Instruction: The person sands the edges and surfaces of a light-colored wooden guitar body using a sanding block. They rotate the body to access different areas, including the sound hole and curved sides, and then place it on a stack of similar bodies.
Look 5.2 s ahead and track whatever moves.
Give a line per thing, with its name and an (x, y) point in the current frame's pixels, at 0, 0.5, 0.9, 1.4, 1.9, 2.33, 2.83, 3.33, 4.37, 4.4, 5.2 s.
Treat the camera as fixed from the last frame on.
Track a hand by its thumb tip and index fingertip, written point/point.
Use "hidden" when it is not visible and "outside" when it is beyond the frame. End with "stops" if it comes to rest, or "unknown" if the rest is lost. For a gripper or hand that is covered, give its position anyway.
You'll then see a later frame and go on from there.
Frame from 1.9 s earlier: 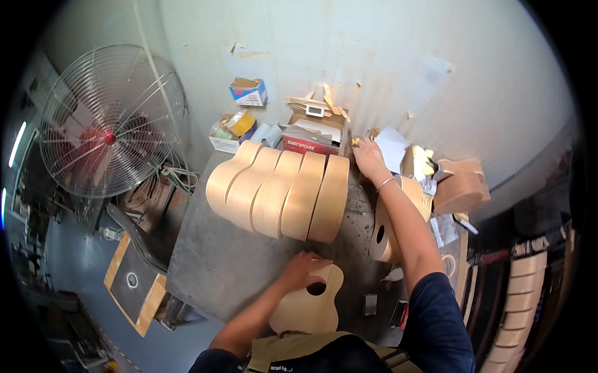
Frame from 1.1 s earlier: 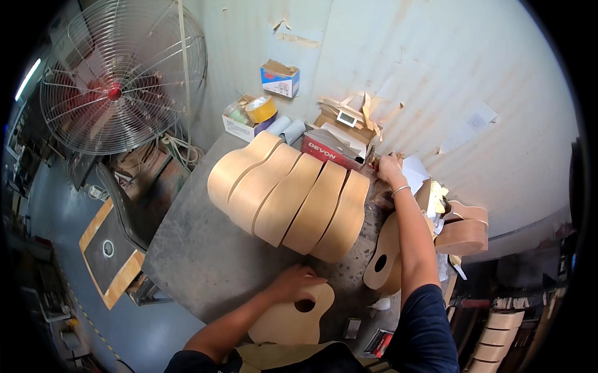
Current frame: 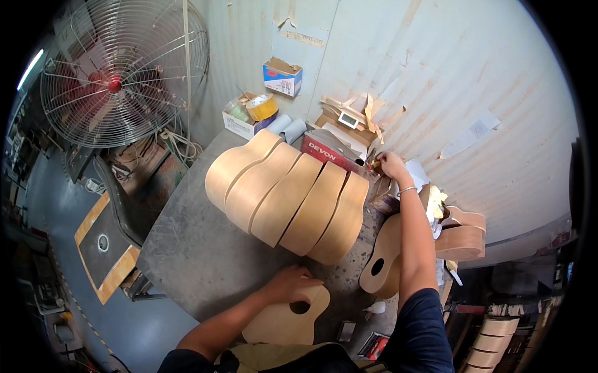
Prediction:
right hand: (382, 161)/(377, 162) (381, 166)/(381, 167) (381, 165)/(381, 166) (378, 164)/(381, 165) (378, 164)/(381, 166) (379, 163)/(382, 165) (382, 163)/(383, 163) (381, 168)/(384, 160) (382, 178)/(380, 178) (382, 179)/(380, 179) (372, 175)/(373, 180)

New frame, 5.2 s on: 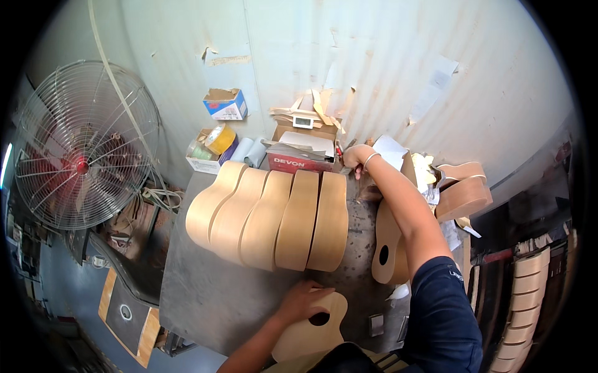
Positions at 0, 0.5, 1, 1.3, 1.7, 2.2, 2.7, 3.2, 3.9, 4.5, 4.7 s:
left hand: (327, 311)/(331, 289) (326, 310)/(331, 290) (325, 311)/(330, 290) (330, 312)/(337, 291) (327, 310)/(333, 289) (322, 309)/(329, 289) (322, 307)/(324, 285) (320, 303)/(327, 285) (320, 305)/(324, 281) (320, 307)/(327, 276) (321, 307)/(325, 274)
right hand: (348, 164)/(352, 168) (349, 165)/(355, 176) (344, 165)/(336, 171) (362, 175)/(359, 175) (340, 179)/(341, 177) (340, 170)/(344, 173) (340, 161)/(341, 166) (349, 279)/(349, 275) (329, 291)/(328, 288) (330, 297)/(328, 286) (328, 297)/(327, 286)

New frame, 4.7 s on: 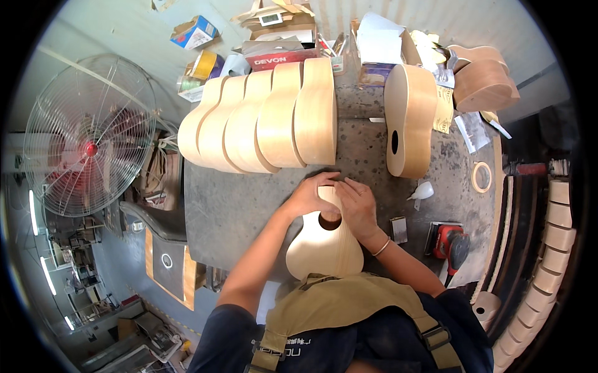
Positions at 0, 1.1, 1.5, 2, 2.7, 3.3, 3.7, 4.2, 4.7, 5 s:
small white glue bottle: (423, 190) (423, 190) (423, 190) (423, 190) (423, 190) (420, 193) (418, 204) (357, 211) (347, 202) (346, 201)
left hand: (334, 210)/(337, 173) (333, 203)/(339, 192) (334, 204)/(340, 191) (335, 205)/(340, 191) (334, 201)/(341, 186) (332, 181)/(337, 185) (334, 187)/(339, 185) (313, 177)/(322, 185) stops
right hand: (341, 197)/(338, 184) (334, 217)/(336, 184) (341, 216)/(335, 182) (345, 216)/(337, 183) (384, 223)/(387, 203) (422, 200)/(419, 183) (415, 210)/(414, 196) (354, 216)/(357, 203) (346, 212)/(346, 198) (345, 211)/(345, 198)

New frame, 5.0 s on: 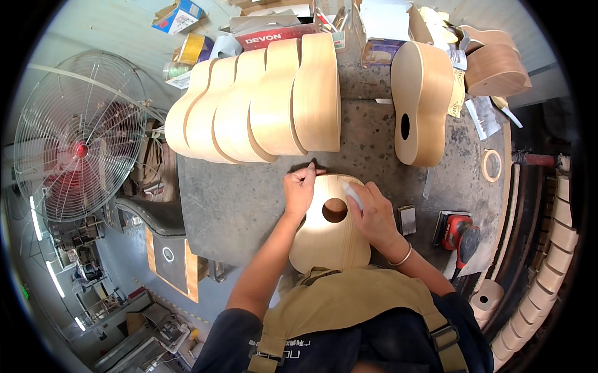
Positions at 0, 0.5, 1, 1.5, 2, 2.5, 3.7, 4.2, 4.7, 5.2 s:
light wooden guitar body: (332, 225) (332, 225) (332, 225) (332, 225) (331, 225) (332, 225) (327, 222) (327, 221) (331, 207) (342, 235)
small white glue bottle: (353, 195) (352, 194) (359, 196) (353, 195) (358, 195) (357, 194) (464, 165) (459, 139) stops
red and black power sander: (460, 235) (460, 235) (460, 235) (460, 235) (460, 235) (460, 235) (460, 235) (460, 235) (456, 239) (447, 270)
left hand: (312, 164)/(322, 171) (312, 164)/(322, 171) (312, 165)/(322, 171) (312, 165)/(321, 171) (313, 165)/(321, 171) (313, 165)/(322, 172) (307, 162)/(315, 168) (306, 161)/(312, 166) (331, 193)/(307, 185) (359, 227)/(352, 206)
right hand: (351, 201)/(351, 187) (350, 200)/(351, 186) (357, 201)/(357, 185) (350, 200)/(351, 187) (354, 198)/(355, 186) (354, 199)/(355, 187) (457, 161)/(464, 160) (450, 137)/(466, 134) (454, 213)/(479, 205) (459, 250)/(481, 246)

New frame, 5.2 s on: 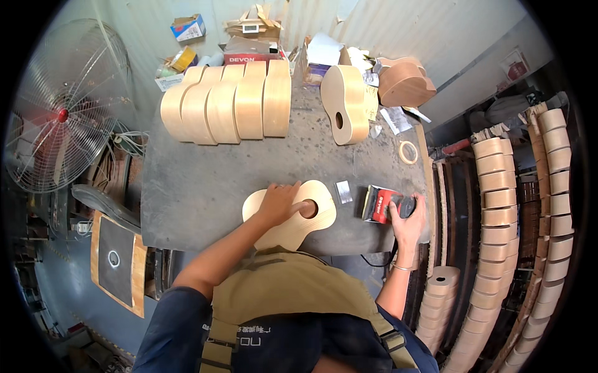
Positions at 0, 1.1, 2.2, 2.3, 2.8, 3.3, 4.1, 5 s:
red and black power sander: (387, 205) (330, 199) (360, 192) (371, 199) (361, 235) (355, 243) (353, 249) (355, 265)
left hand: (304, 204)/(296, 188) (299, 199)/(295, 200) (293, 196)/(287, 192) (299, 201)/(292, 189) (315, 223)/(310, 206) stops
right hand: (394, 205)/(412, 196) (334, 199)/(347, 180) (363, 190)/(377, 174) (376, 198)/(392, 183) (377, 229)/(376, 221) (368, 235)/(366, 228) (368, 241)/(366, 234) (367, 256)/(370, 244)

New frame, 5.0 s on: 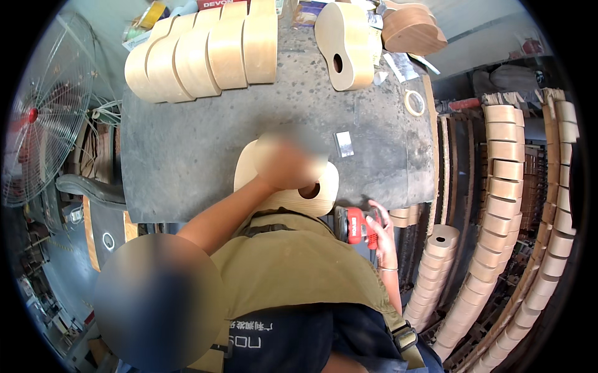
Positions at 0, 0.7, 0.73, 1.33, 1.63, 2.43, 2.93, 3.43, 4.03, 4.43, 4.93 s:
light wooden guitar body: (286, 182) (286, 174) (286, 175) (302, 131) (293, 136) (290, 127) (282, 124) (271, 124) (269, 128) (303, 140) (295, 139)
red and black power sander: (357, 226) (399, 156) (399, 157) (435, 166) stops
small grey sanding block: (344, 144) (344, 144) (344, 144) (344, 144) (344, 144) (344, 144) (344, 144) (343, 141) (332, 135) (344, 135) (310, 119)
left hand: (314, 180)/(307, 163) (306, 175)/(306, 156) (304, 173)/(304, 155) (277, 150)/(261, 101) (290, 155)/(289, 109) (282, 137)/(272, 95) (269, 131)/(246, 87) (241, 120)/(220, 95) (247, 128)/(222, 88) (289, 150)/(267, 112) (289, 151)/(262, 107)
right hand: (369, 215)/(373, 202) (400, 154)/(415, 140) (399, 153)/(413, 139) (308, 157)/(333, 111) (303, 156)/(312, 108) (296, 140)/(311, 91) (290, 134)/(296, 96) (318, 149)/(335, 122) (335, 132)/(327, 121) (351, 127)/(333, 115) (297, 130)/(300, 95)

